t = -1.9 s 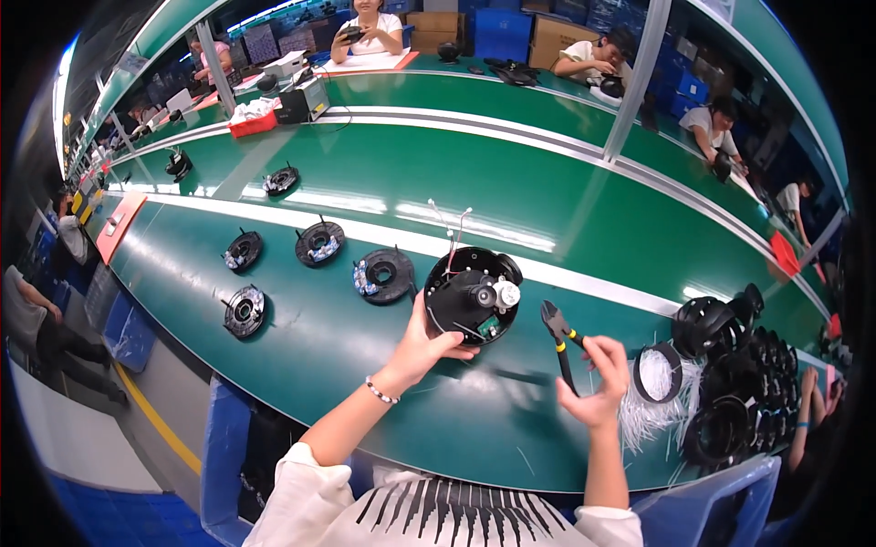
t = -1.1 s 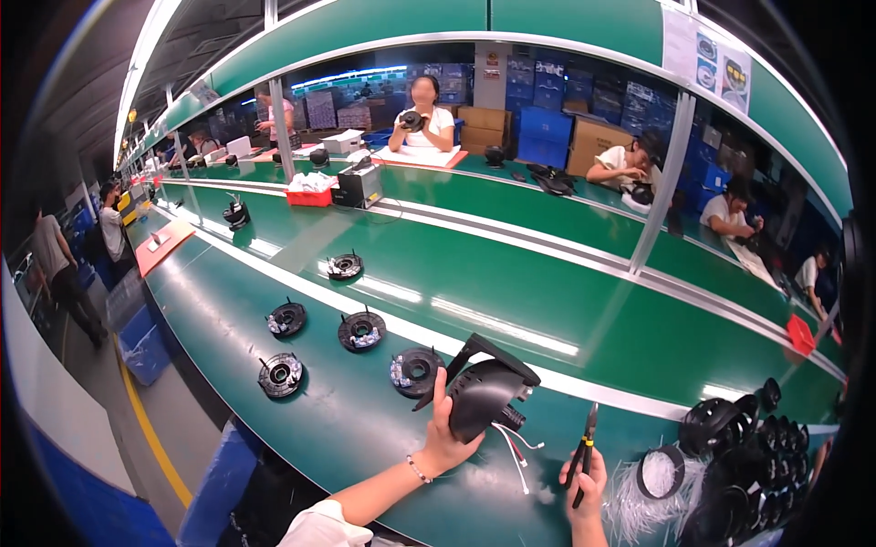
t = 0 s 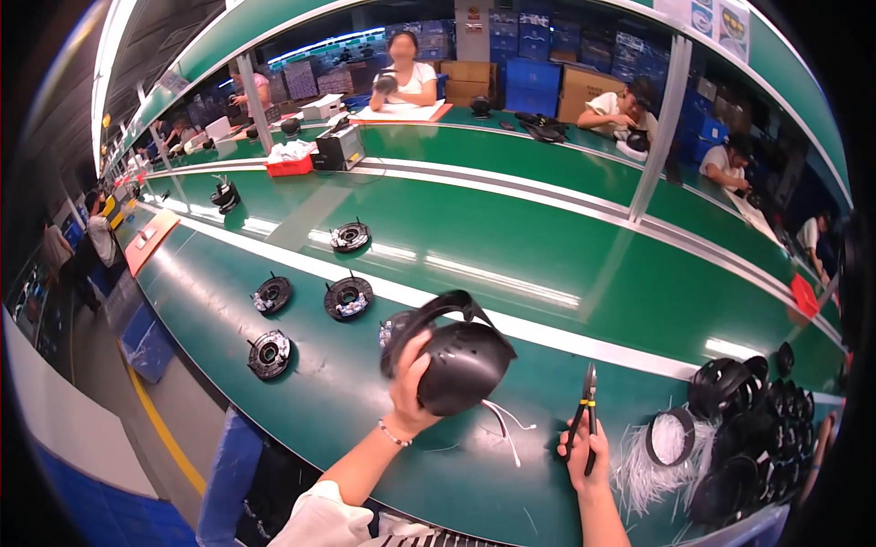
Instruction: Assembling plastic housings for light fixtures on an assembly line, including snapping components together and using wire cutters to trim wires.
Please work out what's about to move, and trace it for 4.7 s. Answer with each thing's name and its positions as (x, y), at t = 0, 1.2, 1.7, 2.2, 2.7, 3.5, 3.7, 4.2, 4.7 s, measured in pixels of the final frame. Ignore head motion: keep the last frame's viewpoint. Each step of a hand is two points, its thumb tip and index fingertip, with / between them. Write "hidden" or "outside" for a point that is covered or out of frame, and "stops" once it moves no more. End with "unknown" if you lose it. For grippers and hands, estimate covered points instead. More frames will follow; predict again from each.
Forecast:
black housing with motor and wires: (458, 358) (604, 284) stops
black and yellow wire cutters: (586, 406) (540, 426) stops
black disc with circuit board: (397, 332) (397, 332) (398, 333) (390, 337) (432, 357) (437, 389) (436, 392) (439, 391) (442, 398)
black plastic ring shell: (669, 438) (669, 438) (664, 428) (670, 421) (529, 389) (444, 383) (441, 387) (438, 387) (441, 395)
left hand: (457, 380)/(426, 351) (486, 370)/(490, 358) (393, 322)/(372, 298) (372, 338)/(382, 321) (423, 377)/(426, 342) (404, 351)/(453, 362) (413, 353)/(455, 362) (399, 354)/(452, 360) (421, 378)/(450, 374)
right hand: (593, 437)/(582, 415) (549, 454)/(574, 421) (628, 435)/(646, 418) (645, 433)/(649, 434) (513, 413)/(536, 367) (423, 409)/(481, 345) (424, 424)/(476, 341) (416, 427)/(467, 348) (418, 431)/(463, 357)

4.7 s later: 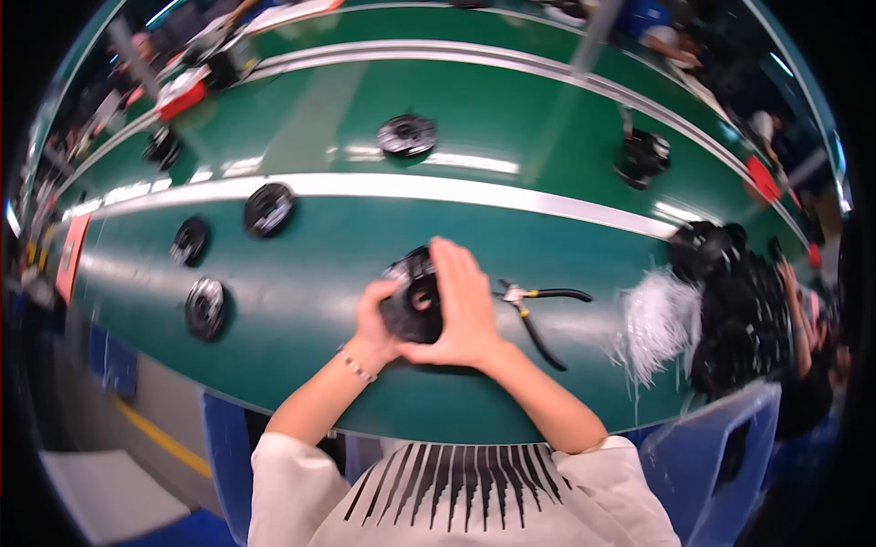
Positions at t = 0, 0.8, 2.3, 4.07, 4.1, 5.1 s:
black disc with circuit board: (419, 297) (529, 292) (394, 137) (456, 139) stops
black plastic ring shell: (418, 294) (534, 291) (393, 137) (439, 136) stops
black disc with circuit board: (407, 135) (407, 135) (407, 135) (424, 240) (423, 241) (416, 266)
black plastic ring shell: (723, 361) (723, 361) (715, 354) (518, 243) (517, 244) (434, 254)
left hand: (389, 281)/(421, 266) (492, 240)/(515, 248) (396, 107)/(395, 79) (398, 257)/(395, 233) (398, 257)/(394, 234) (419, 303)/(412, 249)
right hand: (405, 345)/(435, 243) (473, 325)/(534, 236) (738, 352)/(755, 345) (523, 283)/(517, 267) (522, 286)/(517, 269) (417, 289)/(460, 222)

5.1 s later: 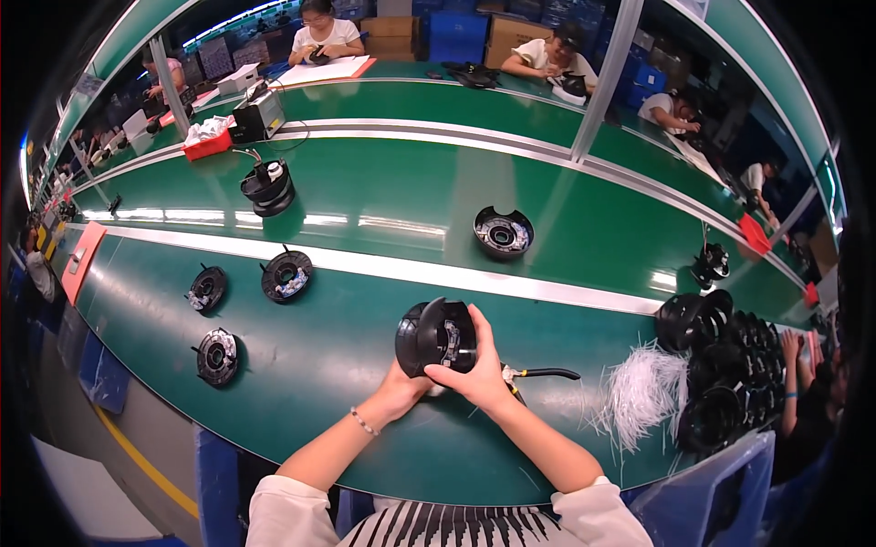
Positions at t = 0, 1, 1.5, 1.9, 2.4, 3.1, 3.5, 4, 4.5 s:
black disc with circuit board: (427, 345) (417, 365) (434, 360) (436, 366) (428, 374) (517, 407) (548, 392) (566, 387) (593, 428)
black plastic ring shell: (446, 336) (412, 362) (444, 356) (454, 364) (435, 372) (523, 410) (554, 394) (578, 390) (601, 432)
left hand: (429, 380)/(426, 331) (377, 328)/(431, 331) (405, 346)/(440, 338) (399, 344)/(439, 335) (401, 356)/(438, 345) (482, 456)/(515, 394) (514, 429)/(531, 379) (523, 408)/(519, 370) (533, 461)/(548, 409)
right hand: (430, 369)/(472, 309) (419, 408)/(433, 317) (410, 393)/(466, 323) (414, 413)/(463, 321) (417, 420)/(442, 329) (552, 376)/(500, 383) (586, 356)/(535, 369) (592, 353)/(553, 364) (602, 362)/(582, 388)

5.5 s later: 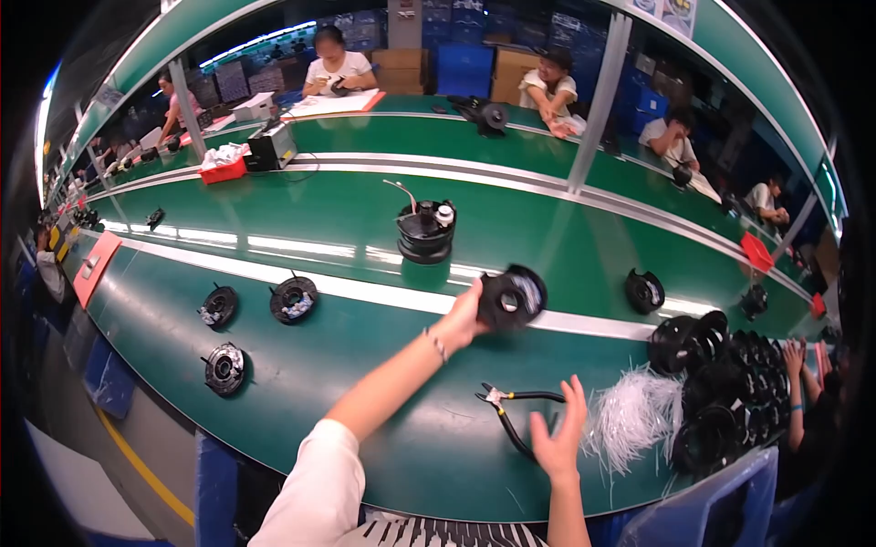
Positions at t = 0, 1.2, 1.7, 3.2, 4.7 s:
black and yellow wire cutters: (506, 403) (577, 333) (556, 340) (467, 424) (467, 424)
black disc with circuit board: (511, 299) (566, 274) stops
black plastic ring shell: (511, 298) (566, 273) stops
black housing with motor and wires: (426, 231) (483, 282) (504, 329) (500, 259) (500, 259)
black disc with circuit board: (293, 299) (293, 299) (293, 299) (299, 294) (434, 361)
black plastic ring shell: (673, 346) (673, 346) (673, 346) (675, 350) (467, 364)
left hand: (475, 276)/(499, 288) (467, 311)/(477, 296) (474, 350)/(483, 328) (303, 292)/(294, 280) (434, 379)/(431, 352)
right hand: (531, 418)/(563, 383) (558, 389)/(592, 333) (548, 382)/(574, 334) (683, 331)/(687, 335) (446, 388)/(492, 338)

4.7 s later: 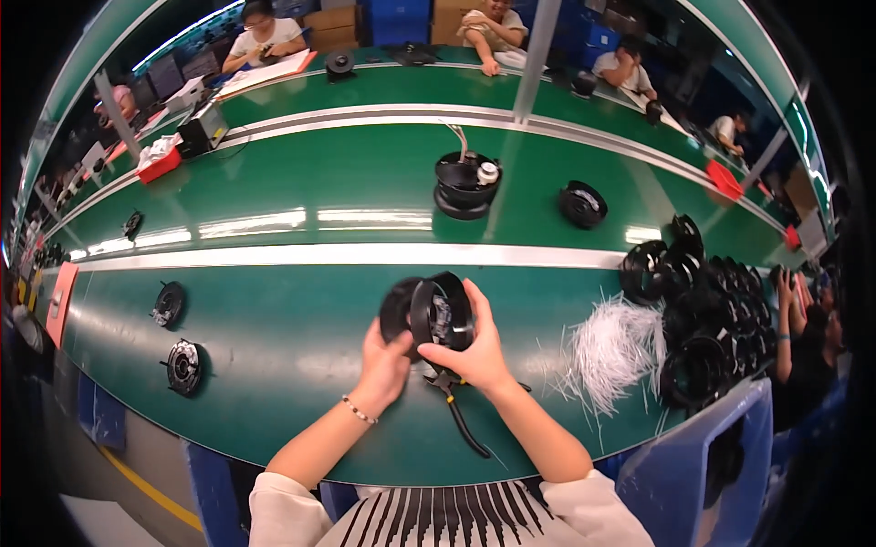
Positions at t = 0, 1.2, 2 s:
black disc with circuit board: (408, 317) (393, 345) (415, 366)
black plastic ring shell: (445, 316) (400, 345) (416, 363)
left hand: (411, 337)/(403, 308) (368, 321)/(408, 304) (396, 348)/(432, 336)

